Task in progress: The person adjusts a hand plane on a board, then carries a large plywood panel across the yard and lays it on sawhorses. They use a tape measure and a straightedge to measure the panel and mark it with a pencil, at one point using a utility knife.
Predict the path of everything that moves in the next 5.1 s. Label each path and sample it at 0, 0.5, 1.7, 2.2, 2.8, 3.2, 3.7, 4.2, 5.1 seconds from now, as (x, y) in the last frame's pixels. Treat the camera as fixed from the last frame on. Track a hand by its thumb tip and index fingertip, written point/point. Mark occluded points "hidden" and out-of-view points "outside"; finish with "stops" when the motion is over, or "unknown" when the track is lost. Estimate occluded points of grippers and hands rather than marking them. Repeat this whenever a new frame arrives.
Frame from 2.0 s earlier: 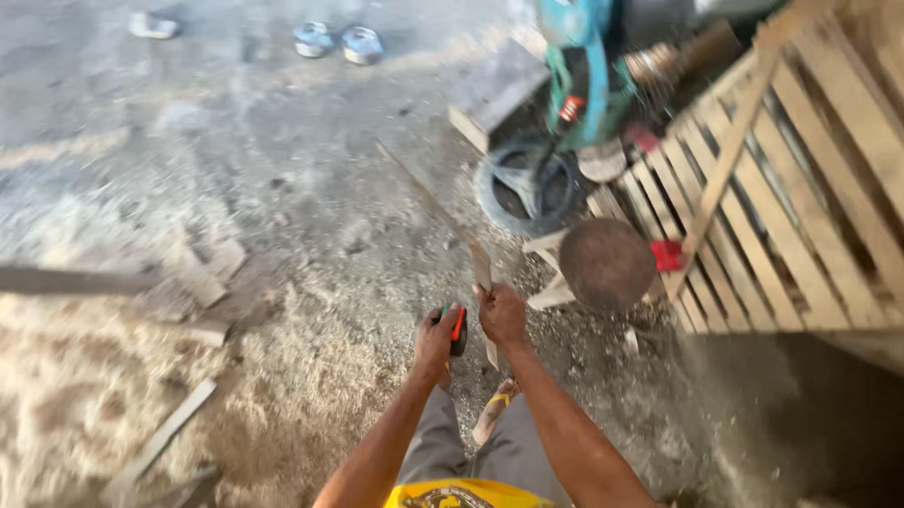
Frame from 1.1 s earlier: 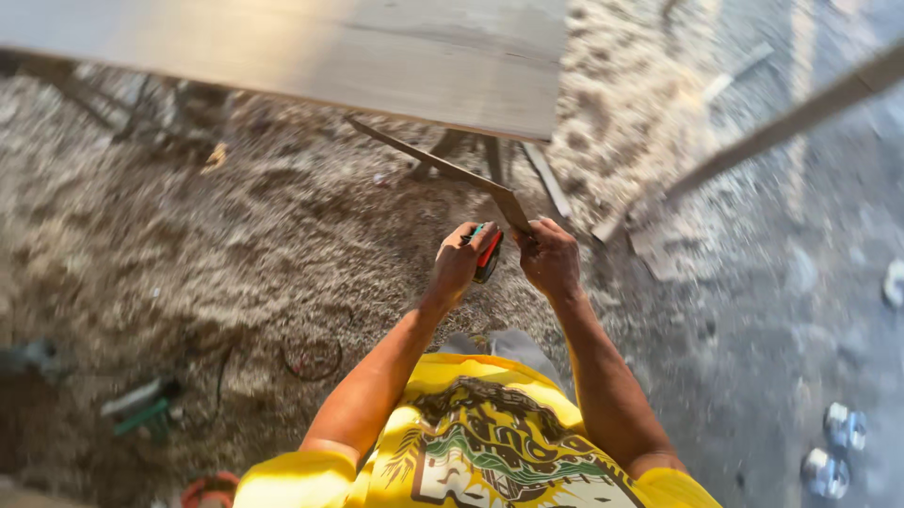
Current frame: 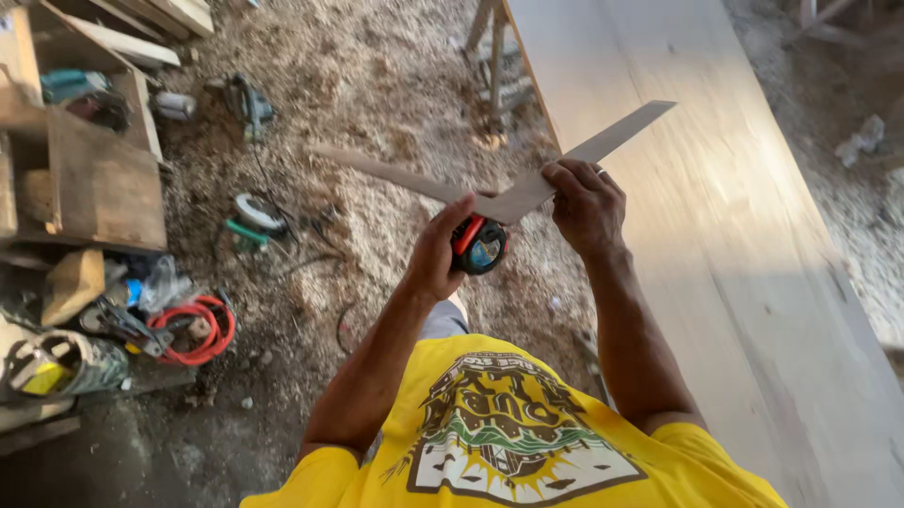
metal L-shaped framing square: (525, 193) outside outside outside outside outside outside outside outside
black, teal and red tape measure: (479, 246) (439, 5) outside outside outside outside outside outside outside
left hand: (464, 197)/(493, 196) outside outside outside outside outside outside outside outside
right hand: (562, 189)/(548, 171) outside outside outside outside outside outside outside outside

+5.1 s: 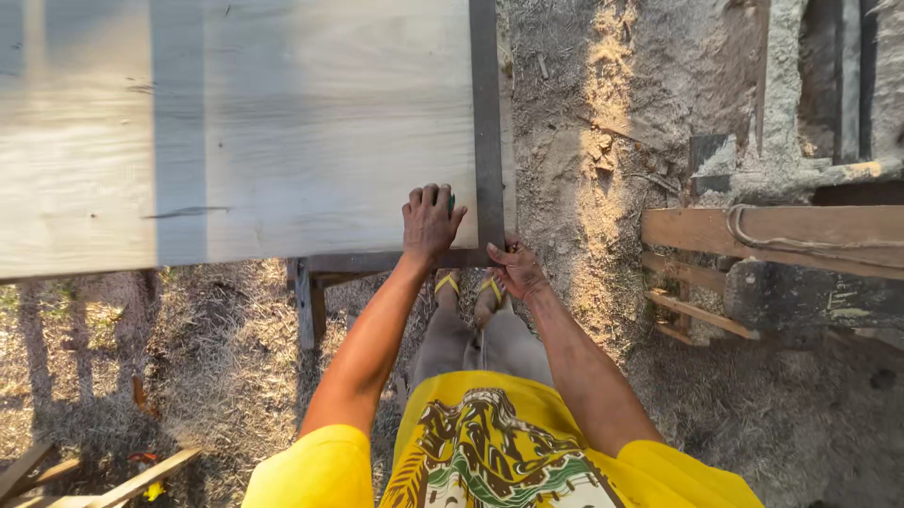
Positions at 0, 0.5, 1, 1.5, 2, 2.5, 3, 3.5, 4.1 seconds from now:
black, teal and red tape measure: (444, 205) (441, 184) stops
left hand: (469, 207)/(449, 182) (476, 203)/(462, 162) (452, 253)/(485, 214) (463, 256)/(499, 222) (466, 250)/(502, 217) (457, 249)/(501, 217) (459, 252)/(501, 218) (469, 259)/(505, 218) (474, 263)/(498, 217)
right hand: (484, 239)/(483, 234) (487, 222)/(494, 240) (492, 230)/(512, 246) (494, 243)/(498, 248) (492, 237)/(493, 236) stops

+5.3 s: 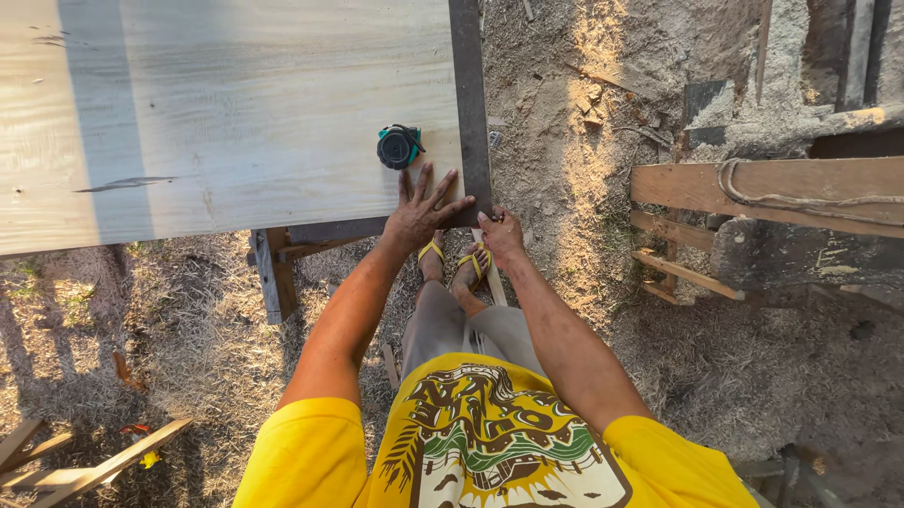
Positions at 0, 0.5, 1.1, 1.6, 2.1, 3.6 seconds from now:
metal L-shaped framing square: (476, 178) (475, 176) (475, 174) (475, 171) (477, 168) (477, 159)
short yellow pencil: (500, 217) (498, 214) (501, 205) (501, 202) (500, 171) (484, 88)
left hand: (444, 219)/(489, 190) (444, 219)/(488, 188) (442, 210)/(486, 174) (452, 217)/(489, 177) (453, 203)/(490, 172) (451, 205)/(489, 180)
right hand: (470, 202)/(472, 202) (472, 204)/(473, 201) (471, 193)/(480, 197) (471, 197)/(482, 192) (510, 143)/(502, 171) (479, 112)/(473, 74)

